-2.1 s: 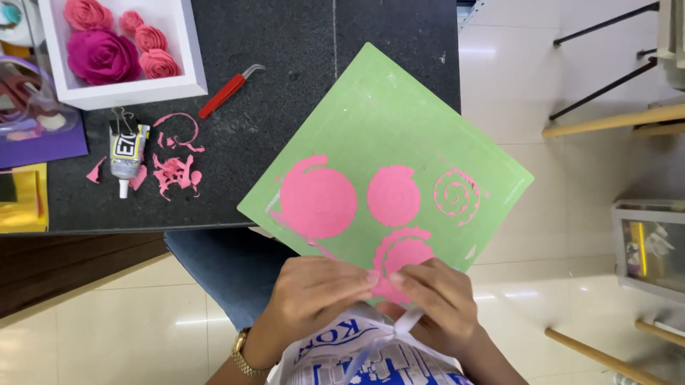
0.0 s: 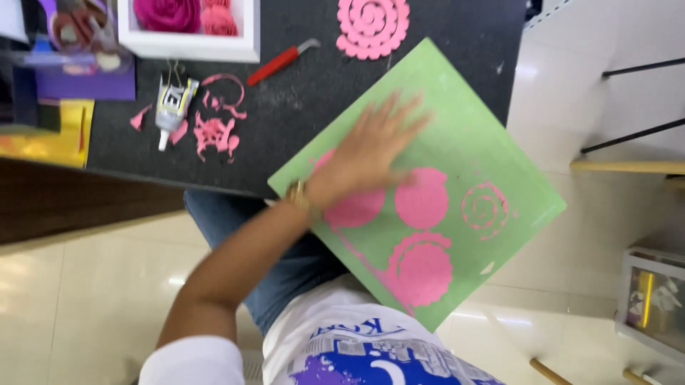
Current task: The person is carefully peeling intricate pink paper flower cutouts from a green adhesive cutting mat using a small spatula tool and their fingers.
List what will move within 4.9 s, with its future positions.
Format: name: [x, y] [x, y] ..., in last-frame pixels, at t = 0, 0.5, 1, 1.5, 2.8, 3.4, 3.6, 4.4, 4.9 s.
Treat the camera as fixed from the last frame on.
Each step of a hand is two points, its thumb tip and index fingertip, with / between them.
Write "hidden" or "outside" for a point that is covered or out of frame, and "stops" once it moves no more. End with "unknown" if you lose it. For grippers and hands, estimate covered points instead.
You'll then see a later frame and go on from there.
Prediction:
green cutting mat: [420, 187] [387, 204] [380, 200] [374, 196] stops
small white-handled spatula: hidden [502, 236] [461, 220] [460, 211] [444, 191] [449, 180] [464, 180] [445, 151] [435, 203]
left hand: [423, 186]/[431, 115] [383, 227]/[354, 173] [438, 218]/[409, 147] [442, 222]/[407, 153] [438, 218]/[406, 154] [437, 221]/[406, 156] [442, 218]/[405, 157] [435, 220]/[404, 156] [436, 212]/[402, 152]
right hand: [661, 295]/outside [493, 256]/[501, 230] [461, 265]/[461, 229] [460, 258]/[459, 220] [447, 229]/[443, 192] [451, 218]/[446, 180] [464, 216]/[464, 184] [451, 185]/[440, 155] [444, 237]/[432, 203]

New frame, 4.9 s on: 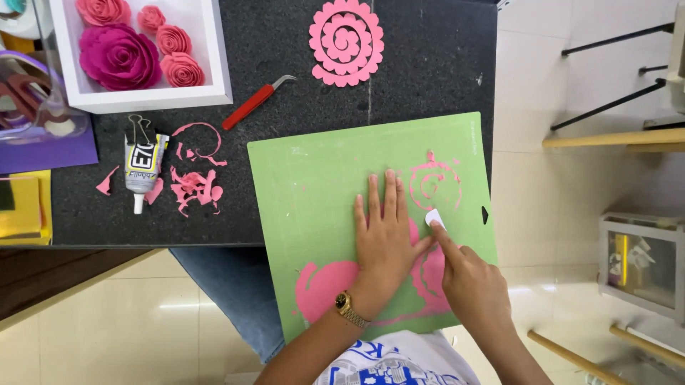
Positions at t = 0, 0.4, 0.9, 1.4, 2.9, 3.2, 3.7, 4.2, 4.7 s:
green cutting mat: [377, 227] [378, 224] [377, 224] [375, 223] [375, 228] [371, 242] [366, 232] stops
small white-handled spatula: [436, 222] [419, 184] [425, 207] [424, 167] [469, 200] [517, 232] [506, 215] [492, 183] [490, 173]
thin pink leftover paper scraps: [433, 179] [433, 179] [433, 179] [433, 179] [433, 179] [433, 179] [433, 179] [414, 171] [413, 170]
left hand: [440, 233]/[398, 179] [431, 233]/[398, 180] [432, 236]/[397, 178] [430, 234]/[396, 176] [427, 231]/[393, 176] [422, 227]/[390, 173] [416, 218]/[373, 151] [414, 215]/[370, 149] [413, 216]/[367, 149]
right hand: [450, 256]/[433, 223] [433, 221]/[415, 183] [443, 244]/[419, 208] [435, 204]/[421, 170] [481, 220]/[466, 196] [485, 214]/[471, 193] [461, 199]/[455, 191] [442, 178]/[436, 173] [439, 175]/[431, 169]

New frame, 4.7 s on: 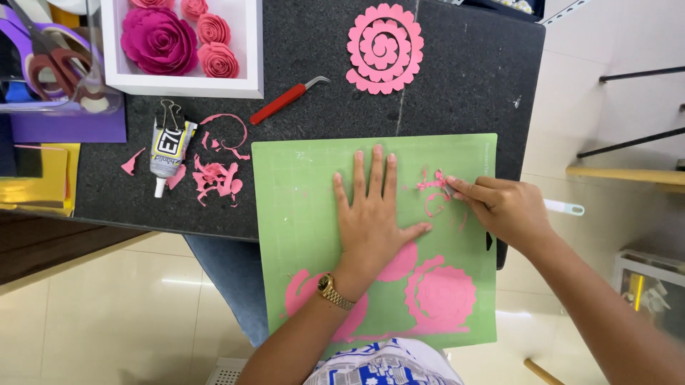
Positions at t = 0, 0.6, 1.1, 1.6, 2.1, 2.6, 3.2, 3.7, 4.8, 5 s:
green cutting mat: [377, 240] [376, 238] [374, 237] [373, 236] [370, 232] [371, 253] stops
small white-handled spatula: [514, 199] [515, 183] [505, 206] [468, 184] [469, 195] [451, 173] [468, 206] [434, 232] [468, 227] [490, 228]
thin pink leftover paper scraps: [435, 185] [434, 184] [431, 181] [400, 179] [424, 183] [432, 184] [433, 212] [312, 186] [215, 170] [215, 170]
left hand: [429, 231]/[391, 158] [430, 228]/[390, 154] [428, 220]/[384, 152] [420, 230]/[387, 154] [433, 221]/[387, 151] [392, 195]/[390, 163] [415, 192]/[415, 190] [323, 186]/[316, 180] [420, 250]/[419, 220] [421, 242]/[419, 218]
right hand: [460, 193]/[453, 186] [461, 191]/[450, 181] [451, 192]/[447, 180] [418, 187]/[408, 182] [439, 202]/[433, 175] [443, 182]/[442, 182] [443, 216]/[441, 215] [421, 229]/[413, 207] [457, 227]/[458, 223] [480, 225]/[481, 220]

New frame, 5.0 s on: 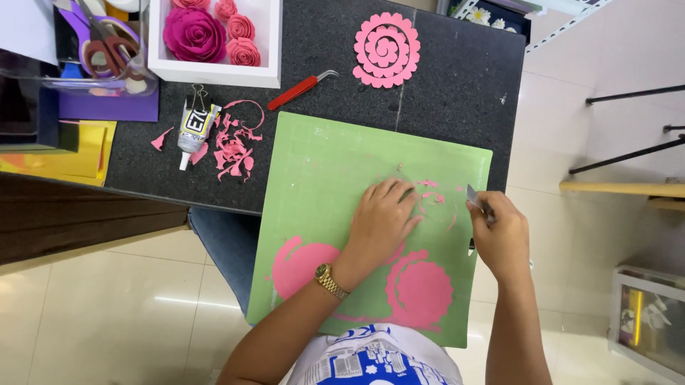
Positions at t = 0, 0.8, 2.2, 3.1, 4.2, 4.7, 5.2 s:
small white-handled spatula: [482, 209] [483, 230] [507, 242] [506, 241] [481, 229] [464, 210] [473, 205]
left hand: [418, 220]/[416, 197] [414, 218]/[423, 189] [434, 181]/[434, 180] [440, 187]/[435, 189] [203, 141]/[196, 143] [389, 193]/[385, 156] [401, 169]/[395, 169]
right hand: [472, 206]/[473, 202] [464, 219]/[465, 232] [491, 230]/[491, 242] [488, 230]/[488, 240] [476, 237]/[474, 214] [431, 196]/[424, 180] [457, 201]/[460, 179]

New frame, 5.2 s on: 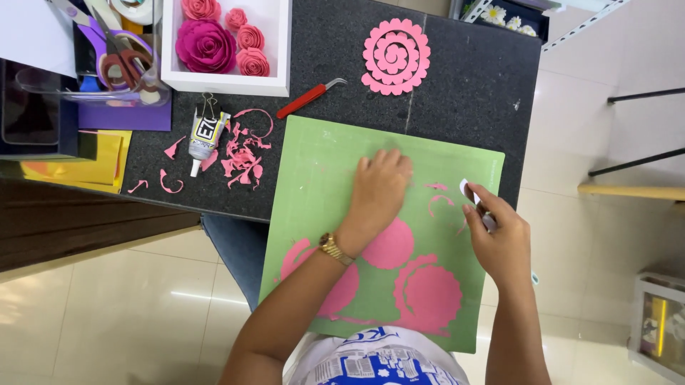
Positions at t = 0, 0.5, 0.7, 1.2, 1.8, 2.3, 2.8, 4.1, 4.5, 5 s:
small white-handled spatula: [484, 214] [503, 225] [503, 223] [499, 230] [514, 197] [480, 189] [497, 191] [468, 241] [462, 257] [493, 257]
left hand: [410, 176]/[404, 176] [371, 182]/[366, 182] [359, 182]/[364, 183] [267, 147]/[259, 150] [431, 214]/[431, 156] [426, 213]/[424, 143] [431, 211]/[418, 132] [371, 180]/[366, 185] [416, 221]/[411, 227] [238, 140]/[231, 157]
right hand: [467, 209]/[471, 187] [490, 219]/[493, 199] [492, 221]/[494, 200] [481, 220]/[475, 201] [466, 198]/[459, 195] [426, 203]/[414, 191] [447, 195]/[431, 185] [448, 239]/[447, 214] [431, 239]/[423, 222] [464, 240]/[458, 219]

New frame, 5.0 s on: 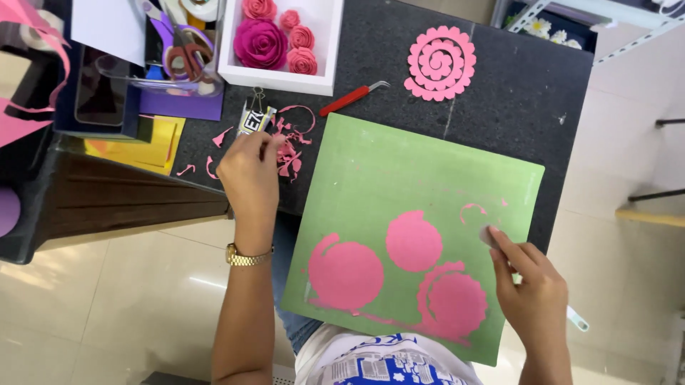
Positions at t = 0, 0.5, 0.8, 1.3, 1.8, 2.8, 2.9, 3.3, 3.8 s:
small white-handled spatula: [524, 272] [470, 250] [465, 222] [473, 250] [522, 240] [556, 259] [552, 256] [510, 274] [496, 283]
left hand: [281, 135]/[273, 150] [417, 228]/[409, 173] [418, 228]/[409, 174] [392, 188]/[390, 199] [285, 138]/[262, 113] [377, 157]/[384, 151] [314, 130]/[305, 133] [391, 190]/[403, 155] [454, 253]/[456, 179]
right hand: [494, 252]/[490, 231] [448, 230]/[438, 211] [445, 202]/[434, 182] [451, 236]/[442, 217] [507, 230]/[514, 210] [543, 252]/[554, 231] [541, 251]/[550, 230] [494, 254]/[487, 230] [482, 269]/[469, 231]

